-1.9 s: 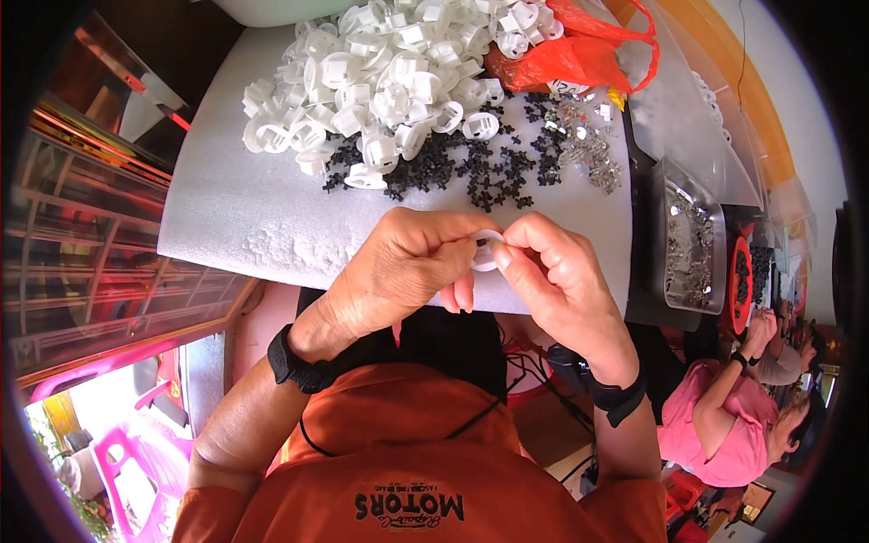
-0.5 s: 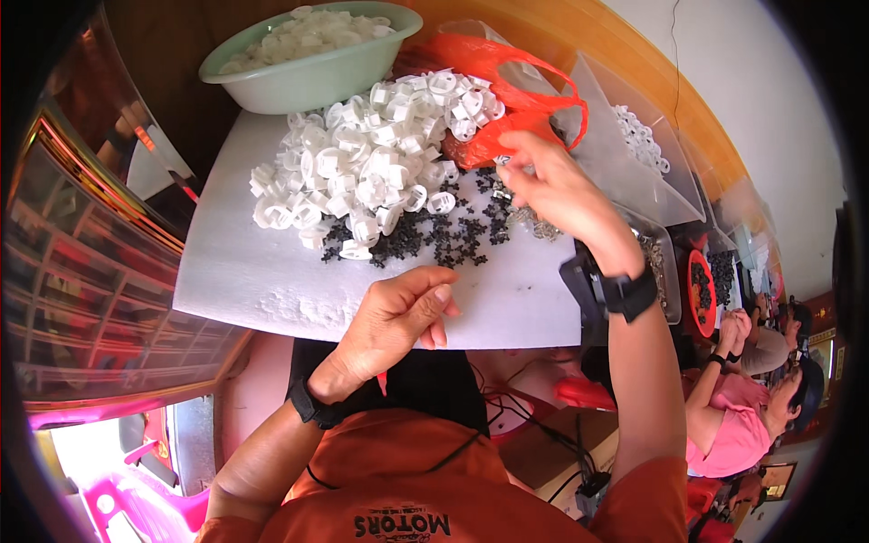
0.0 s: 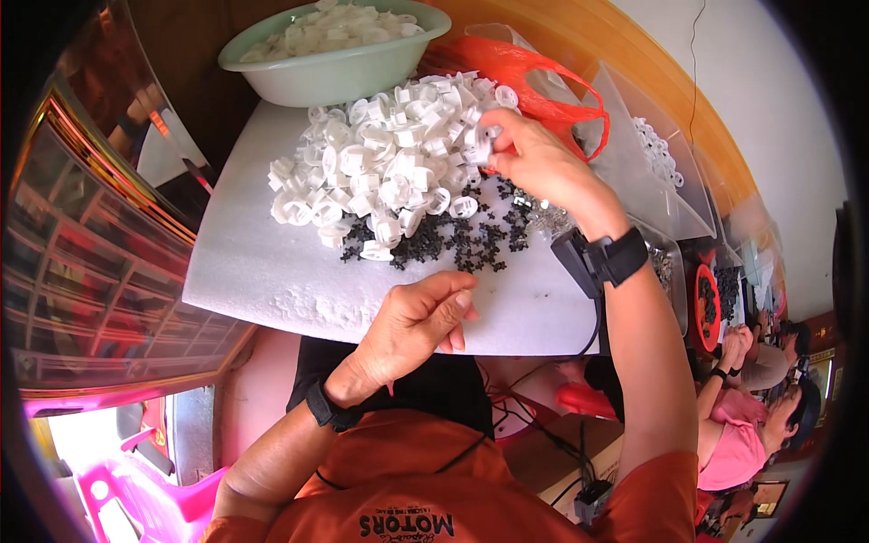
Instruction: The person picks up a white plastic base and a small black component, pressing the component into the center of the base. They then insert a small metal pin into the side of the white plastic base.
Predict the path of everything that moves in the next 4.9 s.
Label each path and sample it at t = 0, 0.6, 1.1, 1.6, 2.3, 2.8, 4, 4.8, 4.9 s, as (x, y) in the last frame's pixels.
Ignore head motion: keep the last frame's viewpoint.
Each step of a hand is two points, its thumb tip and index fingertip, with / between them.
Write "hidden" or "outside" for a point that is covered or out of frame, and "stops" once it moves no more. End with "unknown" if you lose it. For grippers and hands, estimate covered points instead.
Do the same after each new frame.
white round plastic base: hidden hidden (509, 182) (479, 191) (468, 286) (465, 283) stops
small metal pin: hidden hidden hidden hidden hidden hidden (562, 250) (558, 268) (557, 270)
left hand: (466, 296)/(474, 287) (469, 296)/(477, 287) (471, 296)/(477, 288) (469, 295)/(476, 287) (465, 287)/(478, 269) (461, 285)/(472, 273) (454, 277)/(470, 271) (451, 274)/(466, 266) (448, 272)/(465, 267)
right hand: (497, 153)/(489, 120) (503, 176)/(472, 141) (523, 195)/(514, 168) (493, 191)/(487, 186) (499, 304)/(487, 289) (600, 243)/(596, 232) (574, 247)/(564, 234) (569, 273)/(568, 267) (569, 273)/(569, 270)

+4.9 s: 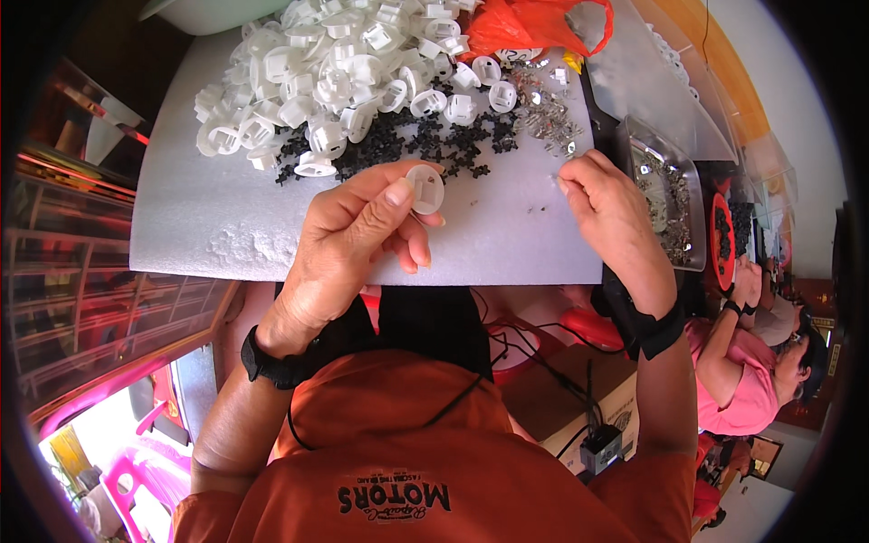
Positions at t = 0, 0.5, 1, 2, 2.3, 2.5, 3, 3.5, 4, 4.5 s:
white round plastic base: (424, 189) (428, 193) (424, 193) (434, 198) (432, 194) (432, 192) (432, 197) (431, 199) (432, 204) (429, 207)
small metal pin: (555, 179) (501, 178) (430, 196) (436, 203) (434, 199) (434, 197) hidden hidden hidden hidden
left hand: (401, 180)/(432, 174) (401, 187)/(439, 181) (397, 188)/(436, 185) (422, 212)/(445, 183) (425, 213)/(439, 175) (427, 214)/(439, 175) (430, 219)/(438, 178) (433, 224)/(439, 181) (422, 208)/(442, 189) (417, 205)/(441, 194)
right hand: (570, 183)/(570, 179) (514, 192)/(522, 191) (452, 209)/(441, 196) (461, 218)/(460, 206) (451, 214)/(455, 201) (451, 211)/(456, 198) (447, 212)/(454, 201) (446, 216)/(452, 208) (553, 170)/(540, 152) (530, 157)/(518, 143)

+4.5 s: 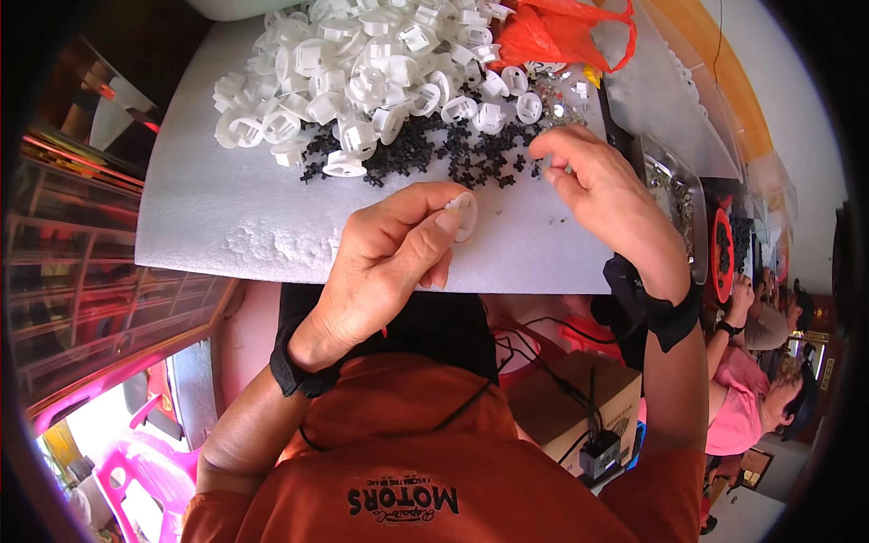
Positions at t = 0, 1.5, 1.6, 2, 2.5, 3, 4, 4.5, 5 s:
small black plastic component: (536, 168) hidden hidden hidden (526, 173) (522, 175) (469, 203) (448, 191) hidden
right hand: (553, 170)/(542, 156) (542, 179)/(541, 172) (541, 178)/(539, 168) (537, 183)/(536, 174) (540, 183)/(540, 175) (535, 183)/(539, 174) (487, 196)/(496, 198) (462, 187)/(468, 183) (456, 193)/(462, 188)

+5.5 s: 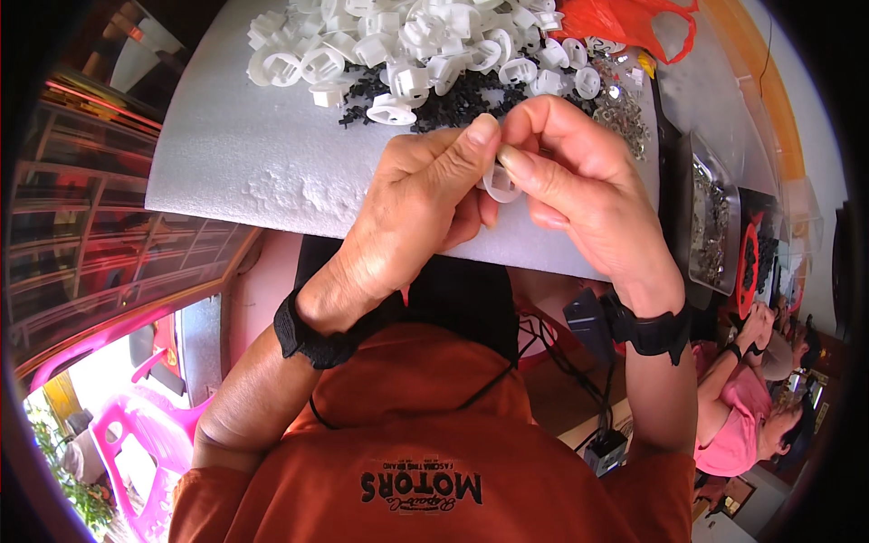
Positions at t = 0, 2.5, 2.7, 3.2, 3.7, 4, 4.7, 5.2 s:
white round plastic base: (588, 83) (588, 83) (585, 85) (562, 114) (519, 159) (520, 162) stops
small metal pin: hidden hidden hidden hidden hidden hidden (589, 155) (625, 149)
left hand: (478, 107)/(496, 187) (511, 187)/(519, 180) (513, 183)/(522, 177) (517, 172)/(519, 134) (516, 182)/(525, 149) (515, 182)/(523, 150) (497, 151)/(517, 161) (500, 159)/(514, 148)
right hand: (511, 157)/(512, 155) (682, 121)/(671, 89) (594, 84)/(598, 63) (584, 112)/(593, 139) (624, 140)/(610, 145) (622, 165)/(615, 150) (600, 156)/(601, 152) (639, 160)/(632, 146)

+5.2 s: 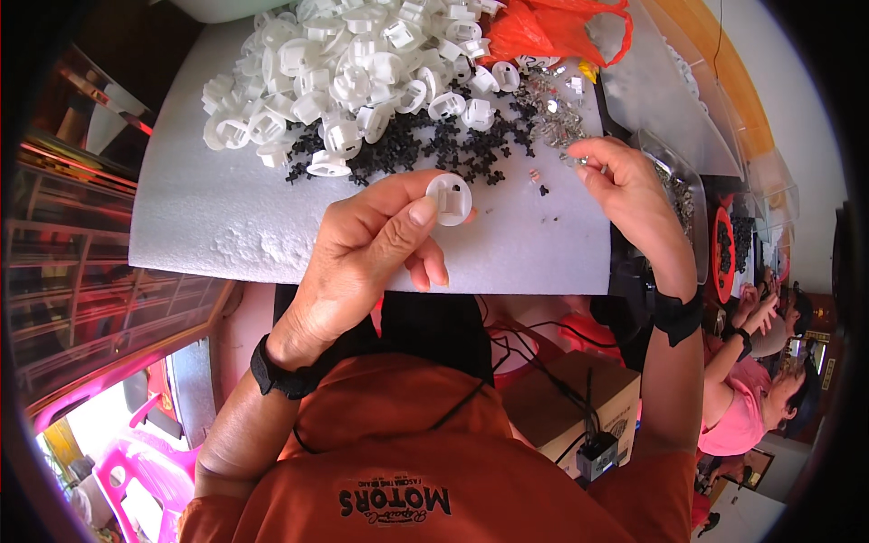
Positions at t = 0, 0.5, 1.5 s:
small metal pin: (570, 160) (561, 157) (549, 174)
right hand: (585, 169)/(577, 156) (576, 161)/(569, 151) (559, 173)/(566, 170)

